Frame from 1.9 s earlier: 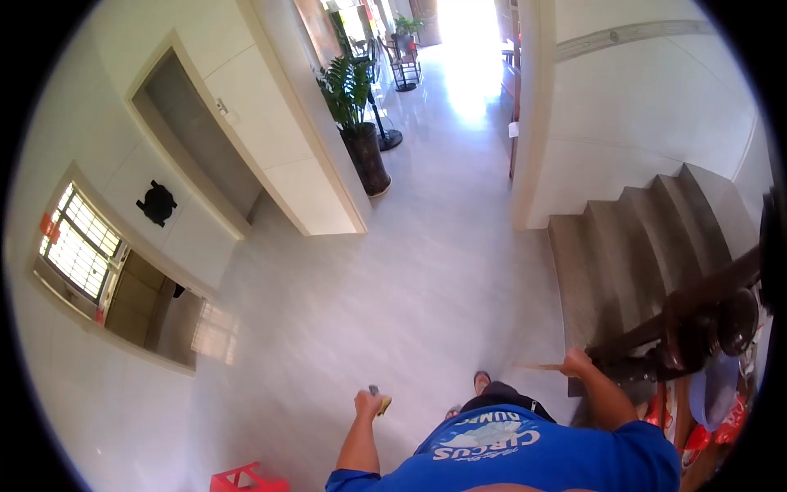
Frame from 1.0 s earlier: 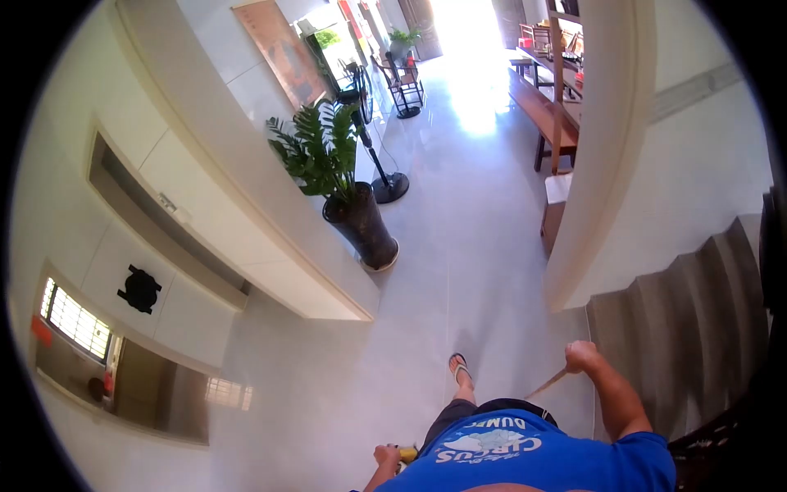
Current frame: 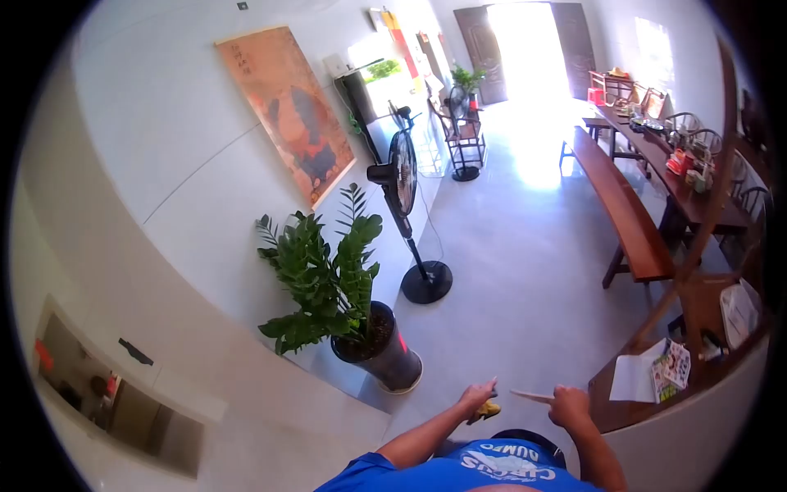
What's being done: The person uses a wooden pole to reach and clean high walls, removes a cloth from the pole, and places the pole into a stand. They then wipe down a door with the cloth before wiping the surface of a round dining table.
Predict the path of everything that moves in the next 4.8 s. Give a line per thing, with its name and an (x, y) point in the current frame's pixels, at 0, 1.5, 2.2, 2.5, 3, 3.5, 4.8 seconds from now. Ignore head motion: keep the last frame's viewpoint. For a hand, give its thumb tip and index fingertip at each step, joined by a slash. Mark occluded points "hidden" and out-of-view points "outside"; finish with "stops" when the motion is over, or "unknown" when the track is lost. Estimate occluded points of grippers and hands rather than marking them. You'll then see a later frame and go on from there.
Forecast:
wooden pole: (536, 397) (503, 159) (516, 131) (520, 129) (519, 114) (523, 101) (520, 89)
yellow and grey cloth: (486, 410) (523, 159) (529, 130) (533, 129) (529, 113) (531, 101) (526, 90)
left hand: (494, 378)/(489, 394) (513, 152)/(517, 154) (522, 126)/(523, 127) (526, 124)/(529, 124) (523, 110)/(525, 110) (526, 96)/(527, 100) (521, 88)/(523, 88)
right hand: (554, 401)/(558, 396) (509, 152)/(512, 150) (518, 125)/(521, 122) (519, 121)/(522, 119) (523, 108)/(524, 107) (523, 95)/(525, 95) (521, 83)/(522, 83)

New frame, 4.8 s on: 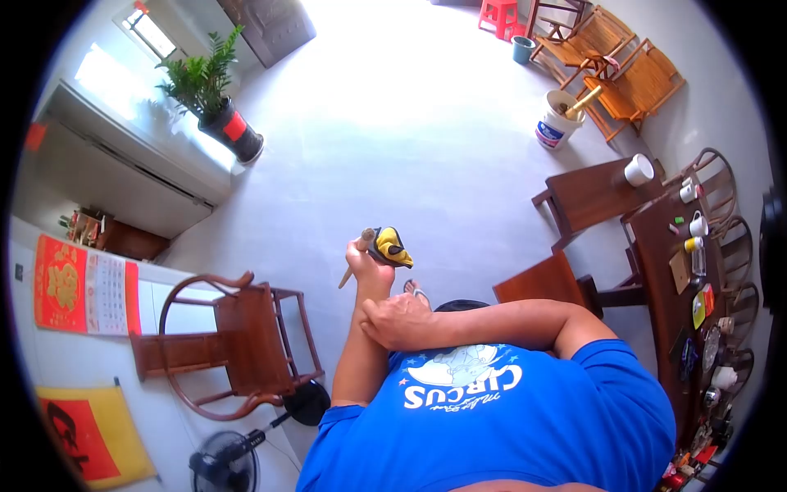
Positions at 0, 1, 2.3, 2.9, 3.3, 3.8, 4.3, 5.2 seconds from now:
wooden pole: (355, 258) (336, 53) (286, 10) (272, 16) (259, 14) (240, 20) (221, 36) (179, 62)
yellow and grey cloth: (390, 247) (354, 53) (296, 7) (283, 10) (269, 9) (247, 15) (228, 30) (185, 58)
left hand: (358, 237)/(367, 234) (337, 42)/(339, 55) (287, 9)/(290, 7) (274, 12)/(276, 10) (261, 11)/(263, 10) (239, 18)/(241, 16) (221, 34)/(222, 32) (181, 62)/(182, 60)
right hand: (370, 324)/(381, 316) (339, 62)/(345, 60) (289, 8)/(292, 9) (276, 10)/(279, 9) (262, 8)/(263, 7) (247, 9)/(247, 8) (230, 26)/(227, 27) (187, 52)/(187, 53)

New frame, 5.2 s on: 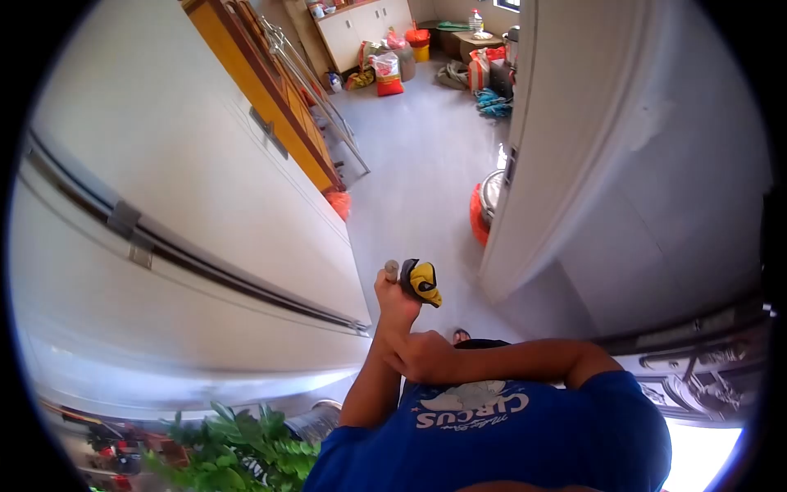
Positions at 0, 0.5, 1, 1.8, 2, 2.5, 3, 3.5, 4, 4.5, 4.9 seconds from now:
wooden pole: (391, 269) (370, 203) (363, 157) (405, 112) (419, 103) (453, 95) (470, 90) (484, 68) (517, 69) (550, 95) (568, 126)
yellow and grey cloth: (421, 282) (386, 197) (372, 146) (415, 105) (429, 100) (451, 97) (463, 89) (464, 69) (462, 83) (426, 111) (419, 116)
left hand: (400, 270)/(408, 273) (369, 188)/(374, 188) (359, 137)/(363, 139) (407, 92)/(411, 98) (425, 89)/(431, 92) (457, 89)/(460, 92) (473, 82)/(474, 87) (485, 61)/(483, 67) (471, 78)/(470, 84) (432, 109)/(429, 112) (423, 112)/(419, 116)
right hand: (391, 358)/(397, 348) (359, 245)/(364, 239) (330, 164)/(336, 160) (375, 102)/(378, 99) (389, 95)/(393, 93) (409, 77)/(416, 77) (425, 65)/(430, 68) (468, 54)/(476, 51) (527, 60)/(530, 67) (566, 86)/(567, 93) (588, 118)/(585, 122)

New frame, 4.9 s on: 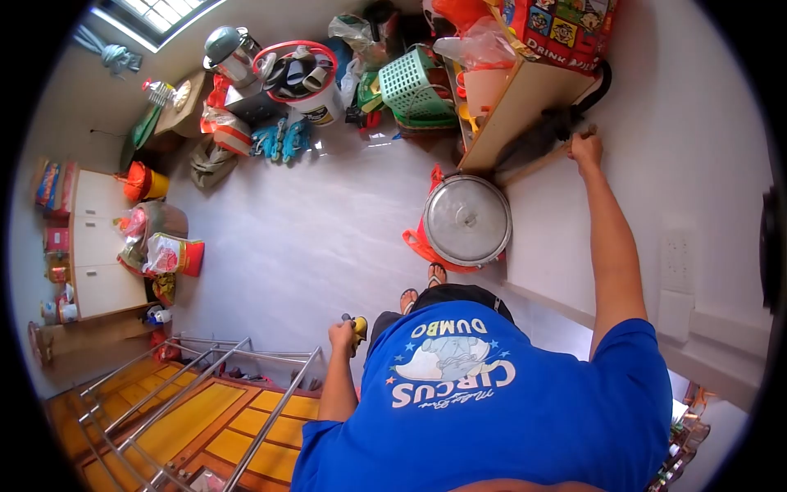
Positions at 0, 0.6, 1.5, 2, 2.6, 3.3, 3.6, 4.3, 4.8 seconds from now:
wooden pole: (548, 157) (540, 155) outside outside outside outside outside stops
yellow and grey cloth: (357, 331) (359, 331) (280, 233) (274, 185) (271, 135) (268, 130) (265, 121) (260, 125) (219, 139)
left hand: (351, 322)/(354, 327) (352, 325)/(353, 330) (274, 227)/(274, 233) unknown
right hand: (575, 131)/(573, 140) (558, 127)/(562, 133) outside unknown

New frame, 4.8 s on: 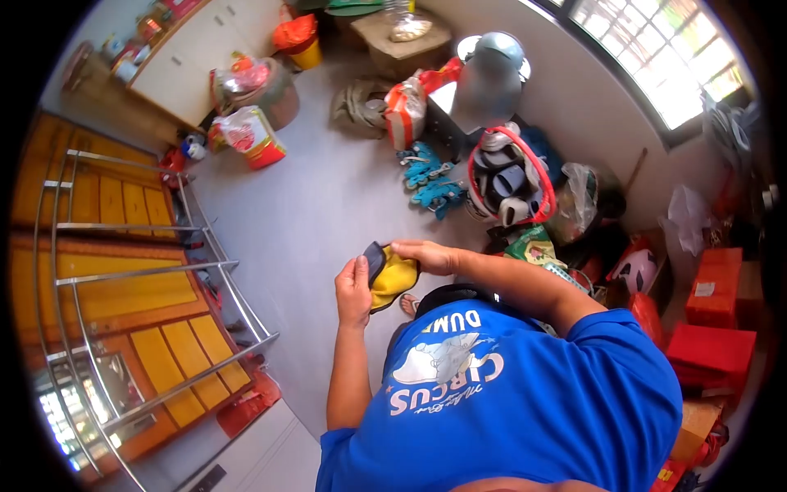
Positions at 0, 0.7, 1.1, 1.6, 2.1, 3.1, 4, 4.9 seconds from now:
yellow and grey cloth: (389, 276) (260, 333) (280, 440) (255, 443) (204, 460) (189, 485) outside hidden
left hand: (360, 259)/(373, 267) (290, 368)/(294, 359) (271, 421)/(269, 420) (250, 445)/(248, 450) (276, 482)/(282, 482) outside/(295, 490) outside outside
right hand: (394, 246)/(381, 253) (257, 380)/(268, 379) (298, 432)/(297, 430) (276, 451)/(267, 451) (212, 469)/(209, 469) (179, 487)/(184, 490) outside unknown

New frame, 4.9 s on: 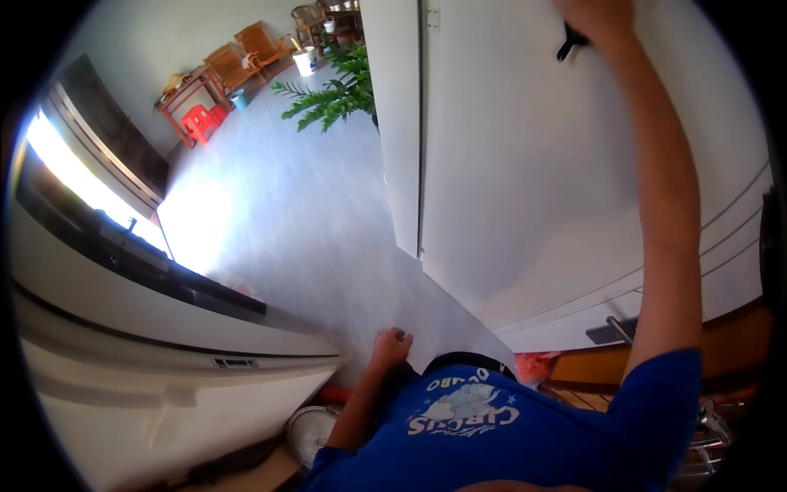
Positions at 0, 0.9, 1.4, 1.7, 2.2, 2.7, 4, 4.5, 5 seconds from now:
yellow and grey cloth: (573, 37) outside (371, 100) (343, 171) (230, 156) (202, 135) (200, 102) (205, 90) (223, 61)
left hand: (409, 336)/(401, 335) (313, 281)/(311, 291) (302, 274)/(303, 285) (278, 211)/(280, 220) (232, 157)/(243, 159) (198, 128)/(205, 131) (196, 104)/(203, 100) (206, 92)/(211, 94) (212, 63)/(221, 59)
right hand: outside outside (375, 108)/(371, 96) (350, 156)/(351, 157) (230, 145)/(228, 142) (209, 128)/(209, 135) (197, 105)/(198, 107) (205, 86)/(205, 87) (239, 72)/(241, 73)

